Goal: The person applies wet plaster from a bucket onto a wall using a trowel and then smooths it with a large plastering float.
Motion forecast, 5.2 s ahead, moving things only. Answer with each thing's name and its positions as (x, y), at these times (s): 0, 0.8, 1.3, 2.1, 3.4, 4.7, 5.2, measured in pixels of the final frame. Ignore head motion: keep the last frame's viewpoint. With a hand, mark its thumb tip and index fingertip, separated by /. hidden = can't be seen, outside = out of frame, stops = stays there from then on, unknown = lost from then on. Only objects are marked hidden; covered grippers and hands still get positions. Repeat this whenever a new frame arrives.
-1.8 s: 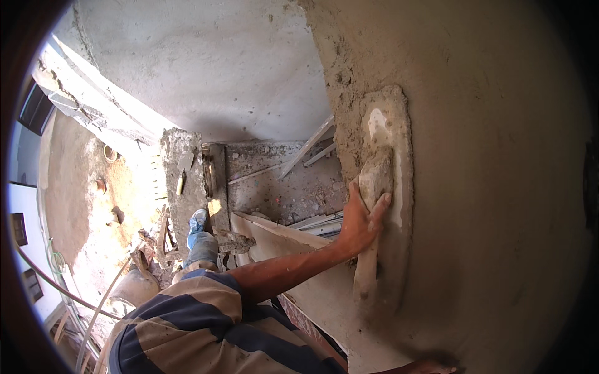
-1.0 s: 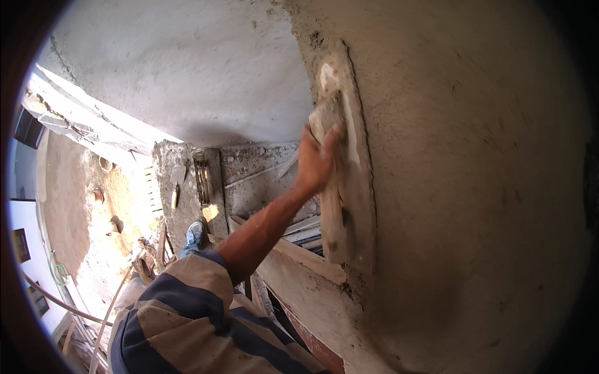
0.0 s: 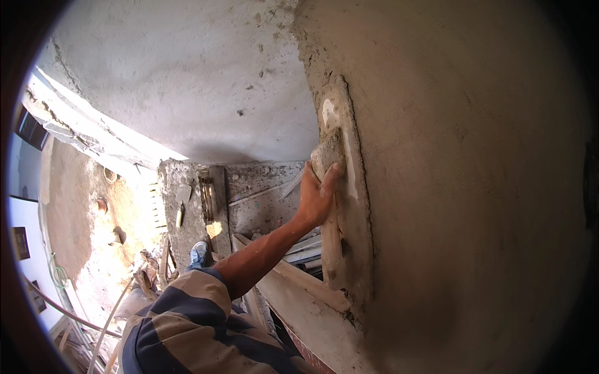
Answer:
large wooden plastering float: (343, 187) (319, 106) (317, 90) (314, 90) (310, 101) (350, 250) (343, 280)
left hand: (334, 162)/(327, 157) (301, 64)/(303, 73) (297, 46)/(301, 55) (294, 49)/(297, 58) (293, 67)/(296, 74) (347, 233)/(334, 217) (343, 255)/(333, 238)

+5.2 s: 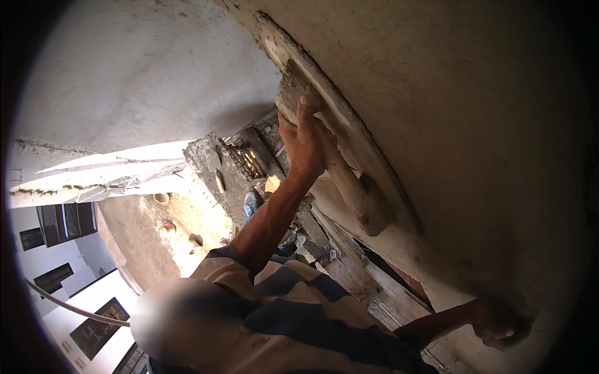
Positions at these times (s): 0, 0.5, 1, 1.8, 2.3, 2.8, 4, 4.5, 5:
large wooden plastering float: (332, 131) (350, 158) (357, 157) (273, 46) (276, 48) (255, 29) (267, 36) (241, 28) (243, 36)
left hand: (298, 95)/(294, 91) (323, 129)/(310, 116) (331, 136)/(319, 125) (227, 20)/(238, 28) (239, 27)/(250, 34) (224, 16)/(234, 20) (255, 31)/(249, 35) (208, 7)/(221, 11) (201, 5)/(211, 8)
right hand: (508, 336)/(524, 330) (509, 333)/(523, 328) (516, 312)/(524, 318) (525, 329)/(537, 316) (530, 314)/(543, 314) (526, 318)/(537, 312) (535, 301)/(544, 303) (531, 308)/(541, 305) (534, 304)/(544, 307)

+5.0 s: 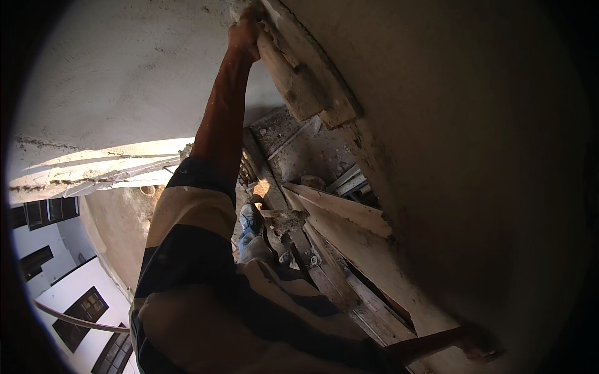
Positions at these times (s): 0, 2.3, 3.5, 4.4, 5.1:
large wooden plastering float: (295, 61) (391, 269) (376, 201) (368, 166) (394, 175)
left hand: (256, 8)/(264, 14) (383, 263)/(373, 246) (363, 183)/(355, 178) (338, 139)/(338, 137) (375, 139)/(357, 129)
right hand: (495, 347)/(503, 349) (465, 373)/outside (482, 367)/(489, 365) (486, 361)/(494, 360) unknown

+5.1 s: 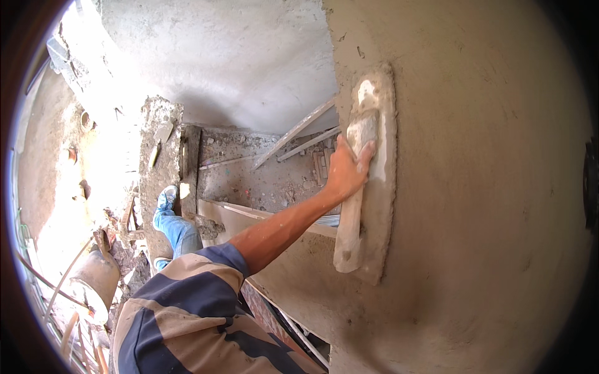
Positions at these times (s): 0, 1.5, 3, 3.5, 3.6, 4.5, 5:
large wooden plastering float: (369, 173) (328, 46) (136, 190) (113, 177) (108, 169) (196, 152) (322, 164)
left hand: (370, 133)/(350, 129) (325, 17)/(325, 26) (101, 186)/(112, 185) (82, 181)/(91, 181) (79, 169)/(90, 171) (166, 118)/(179, 127) (311, 115)/(317, 135)

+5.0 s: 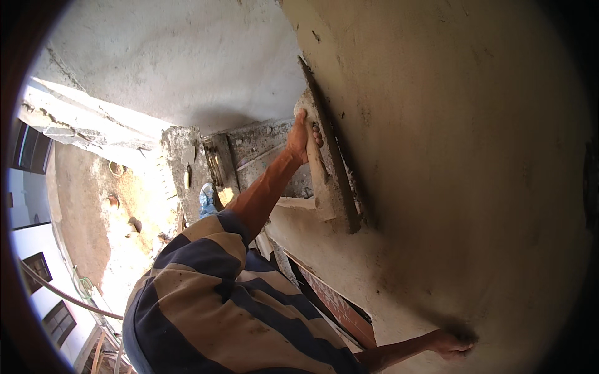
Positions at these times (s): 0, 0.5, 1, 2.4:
large wooden plastering float: (326, 150) (303, 139) (291, 51) (287, 33)
left hand: (302, 109)/(314, 124) (283, 108)/(293, 116) (271, 27)/(281, 39) (272, 7)/(276, 21)
right hand: (474, 345)/(476, 339) (481, 331)/(484, 327) (499, 281)/(513, 287) (495, 284)/(508, 290)

